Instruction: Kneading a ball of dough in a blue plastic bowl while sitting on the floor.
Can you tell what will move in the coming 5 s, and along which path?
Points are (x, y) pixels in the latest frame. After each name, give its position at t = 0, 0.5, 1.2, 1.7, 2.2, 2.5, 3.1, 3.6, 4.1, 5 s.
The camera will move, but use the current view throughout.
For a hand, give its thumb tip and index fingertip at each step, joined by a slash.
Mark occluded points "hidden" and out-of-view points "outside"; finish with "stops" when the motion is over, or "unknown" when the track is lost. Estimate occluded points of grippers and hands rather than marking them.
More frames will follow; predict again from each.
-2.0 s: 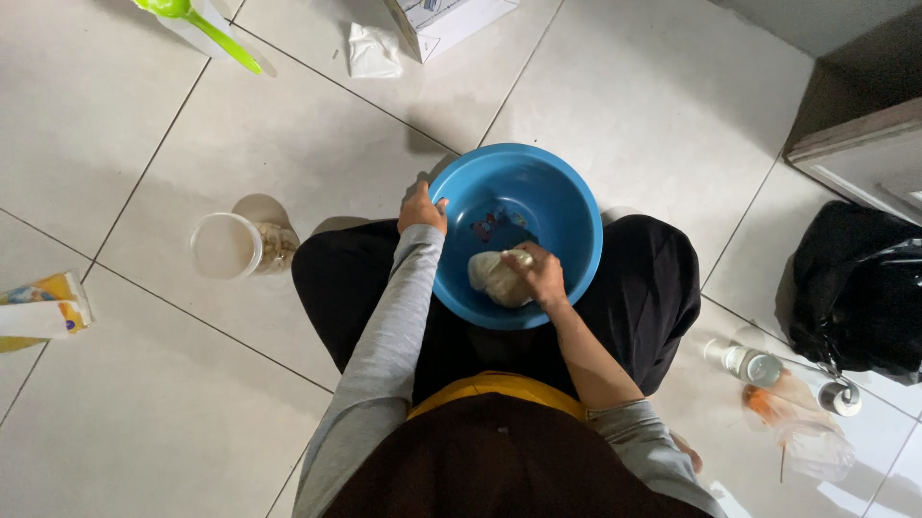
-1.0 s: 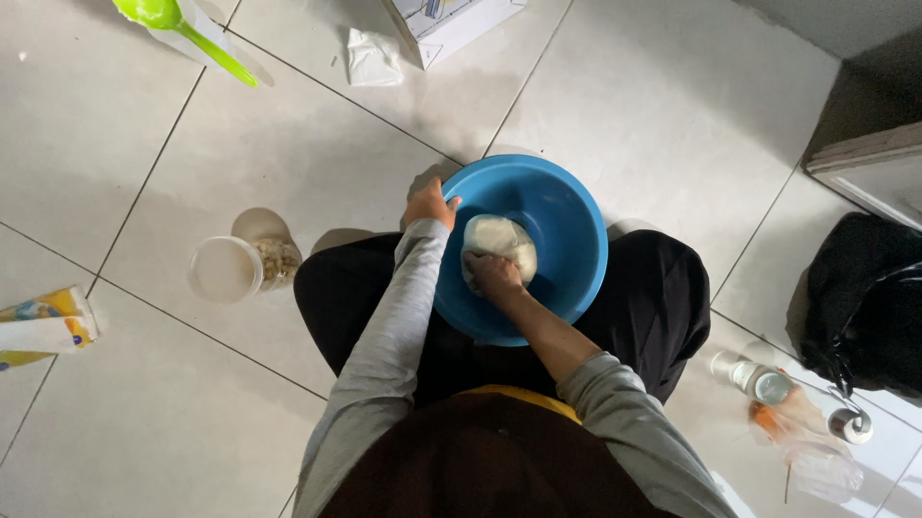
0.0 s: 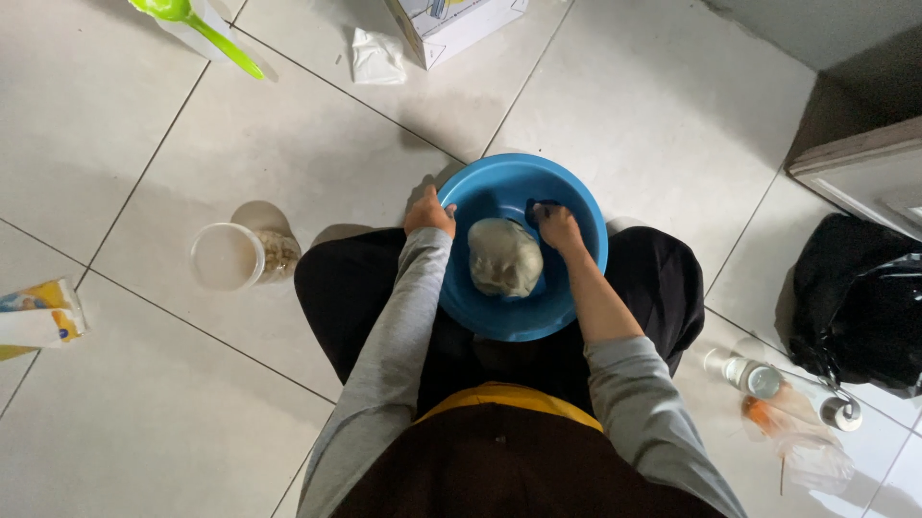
ball of pale dough: (504, 258) (497, 278) (500, 282) (498, 252) (498, 264) (502, 287) (512, 240) (508, 243) (508, 242) (514, 281)
right hand: (530, 205)/(533, 219) (452, 263)/(472, 265) (476, 293)/(483, 253) (466, 223)/(491, 214) (493, 218)/(500, 206) (527, 247)/(531, 233) (494, 268)/(489, 255) (484, 273)/(473, 259) (533, 198)/(535, 202) (497, 295)/(492, 289)

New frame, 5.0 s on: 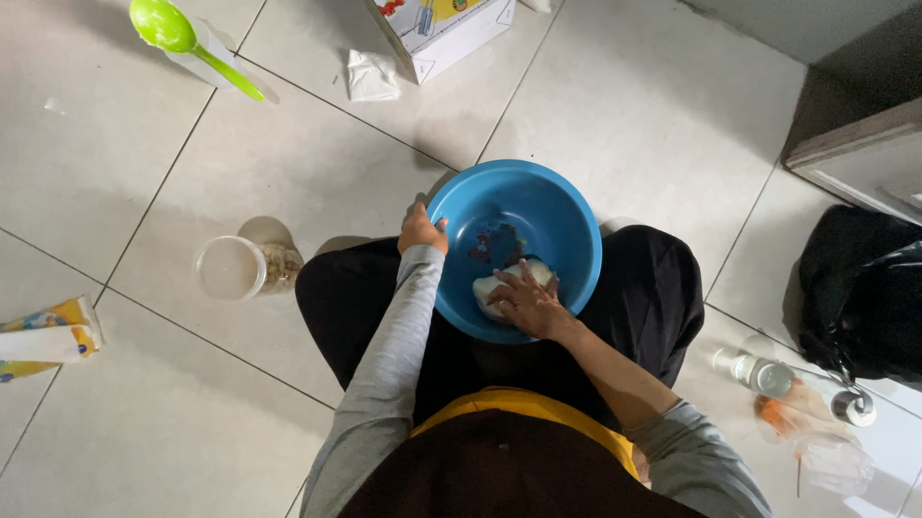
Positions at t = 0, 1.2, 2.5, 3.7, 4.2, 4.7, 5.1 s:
ball of pale dough: (513, 291) (499, 257) (507, 257) (475, 266) (483, 277) (488, 254) (487, 245)
right hand: (495, 305)/(491, 300) (457, 234)/(481, 223) (502, 302)/(484, 293) (444, 243)/(464, 240) (462, 295)/(460, 278) (463, 237)/(459, 228) (453, 210)/(469, 217)

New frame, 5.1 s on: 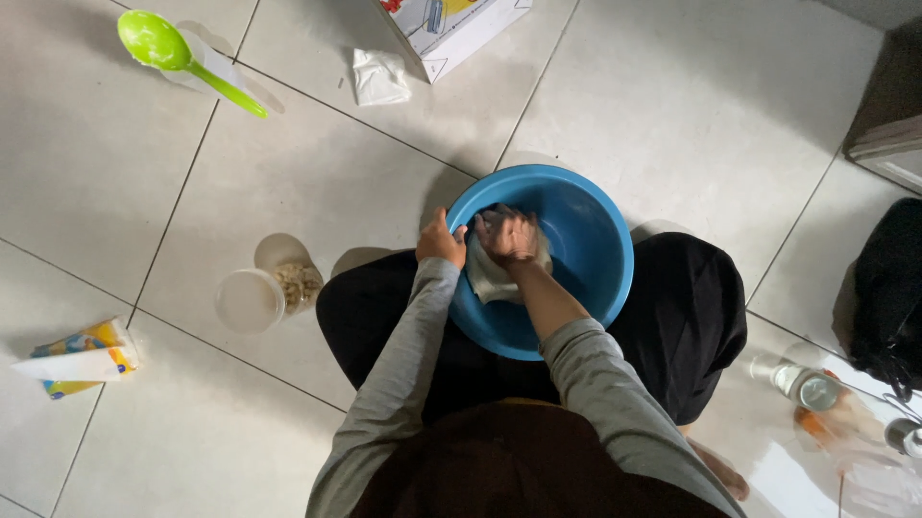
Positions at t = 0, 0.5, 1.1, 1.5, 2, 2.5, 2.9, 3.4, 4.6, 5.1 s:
ball of pale dough: (507, 256) (508, 288) (505, 273) (505, 260) (511, 265) (512, 265) (525, 307) (541, 249) (519, 269) (511, 263)
right hand: (470, 221)/(488, 225) (497, 290)/(490, 279) (498, 253)/(497, 239) (502, 224)/(507, 207) (578, 269)/(575, 241) (477, 267)/(493, 235) (522, 319)/(532, 297) (515, 286)/(526, 266) (533, 277)/(529, 258) (498, 276)/(501, 272)

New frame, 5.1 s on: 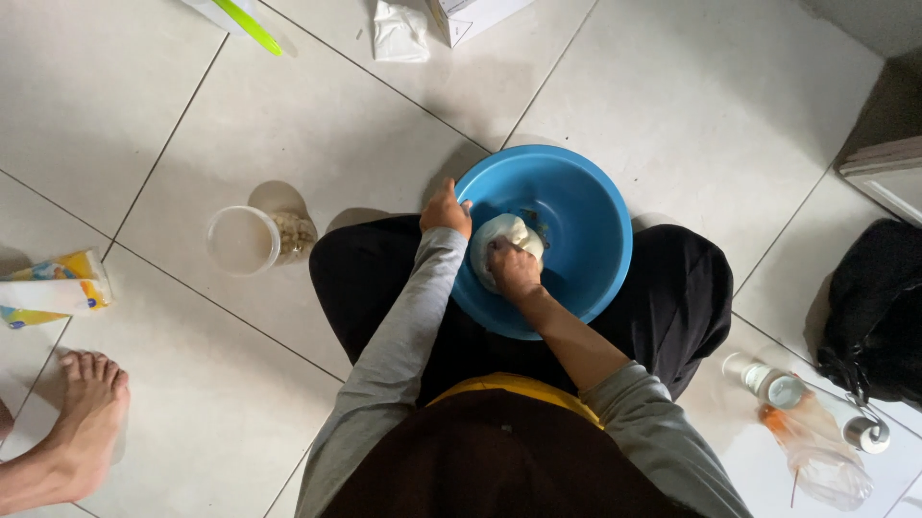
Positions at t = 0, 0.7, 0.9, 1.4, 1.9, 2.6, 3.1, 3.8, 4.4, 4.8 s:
ball of pale dough: (506, 249) (506, 237) (508, 237) (509, 241) (508, 243) (508, 247) (503, 257) (521, 267) (570, 235) (523, 236)
right hand: (492, 260)/(496, 256) (481, 219)/(488, 219) (482, 220)/(487, 215) (490, 234)/(486, 225) (512, 181)/(513, 177) (510, 290)/(523, 280) (476, 260)/(497, 216) (551, 259)/(535, 241) (579, 243)/(592, 214) (496, 265)/(490, 254)

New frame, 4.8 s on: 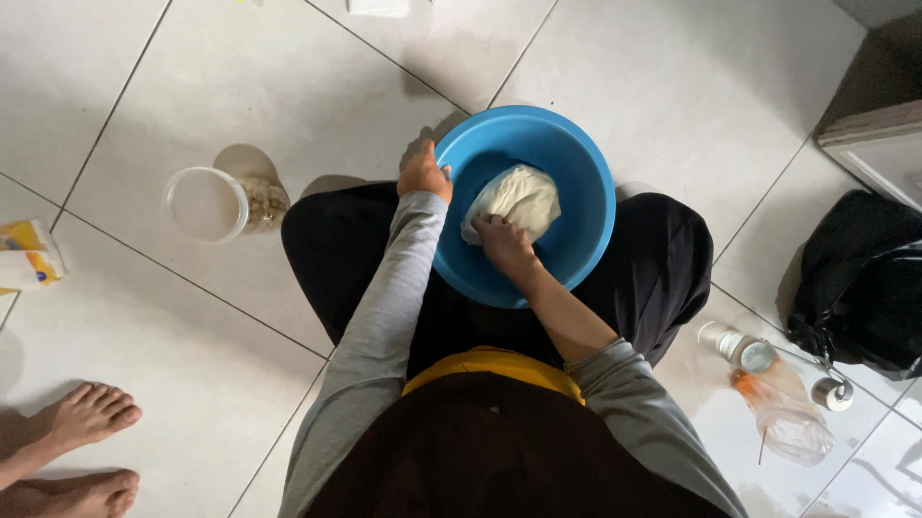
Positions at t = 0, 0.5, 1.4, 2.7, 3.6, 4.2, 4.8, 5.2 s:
ball of pale dough: (513, 207) (510, 205) (491, 242) (504, 225) (512, 213) stops
left hand: (446, 167)/(430, 148) (446, 162)/(430, 146) (448, 168)/(429, 153) (454, 176)/(430, 155) (446, 173)/(427, 157) (442, 176)/(421, 164) (463, 151)/(439, 146) (449, 168)/(421, 165)
right hand: (485, 237)/(479, 226) (483, 243)/(472, 224) (471, 220)/(485, 215) (463, 188)/(491, 191) (485, 240)/(480, 233) (473, 239)/(472, 226) (562, 192)/(557, 183) (537, 157)/(532, 165)

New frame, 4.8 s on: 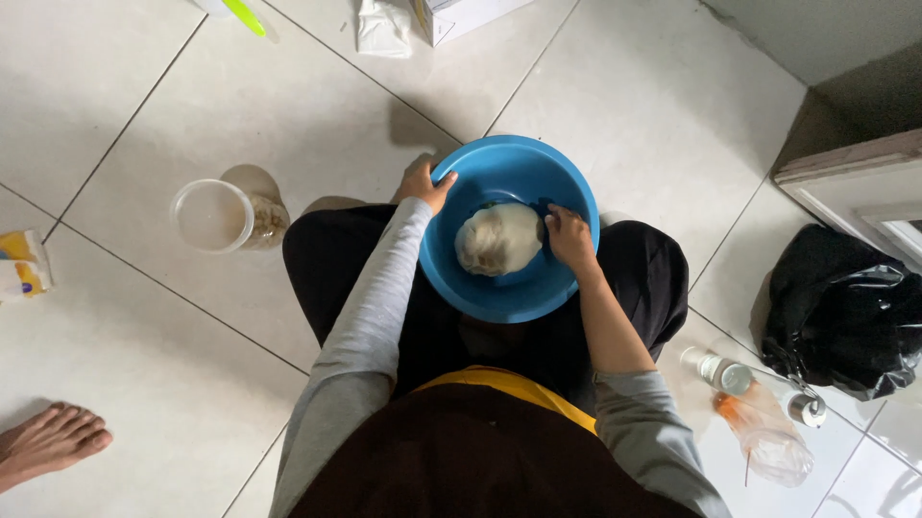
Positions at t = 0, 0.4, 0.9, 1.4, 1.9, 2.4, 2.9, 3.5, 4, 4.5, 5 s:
ball of pale dough: (498, 239) (498, 239) (482, 259) (484, 235) (483, 237) (498, 264) (507, 209) (497, 230) (501, 227) (480, 250) (482, 254)
left hand: (457, 173)/(434, 167) (443, 187)/(415, 185) (457, 151)/(445, 169) (467, 158)/(442, 168) (452, 177)/(434, 166) (452, 175)/(438, 165) (449, 174)/(433, 163) (451, 173)/(435, 154) (450, 172)/(435, 159) (450, 172)/(436, 167) (448, 178)/(431, 155)
right hand: (549, 215)/(545, 207) (526, 183)/(520, 190) (453, 274)/(465, 248) (455, 215)/(465, 208) (450, 204)/(483, 203) (491, 276)/(508, 253) (488, 238)/(494, 230) (472, 261)/(472, 253) (546, 200)/(541, 200) (469, 225)/(470, 218) (448, 251)/(452, 233)

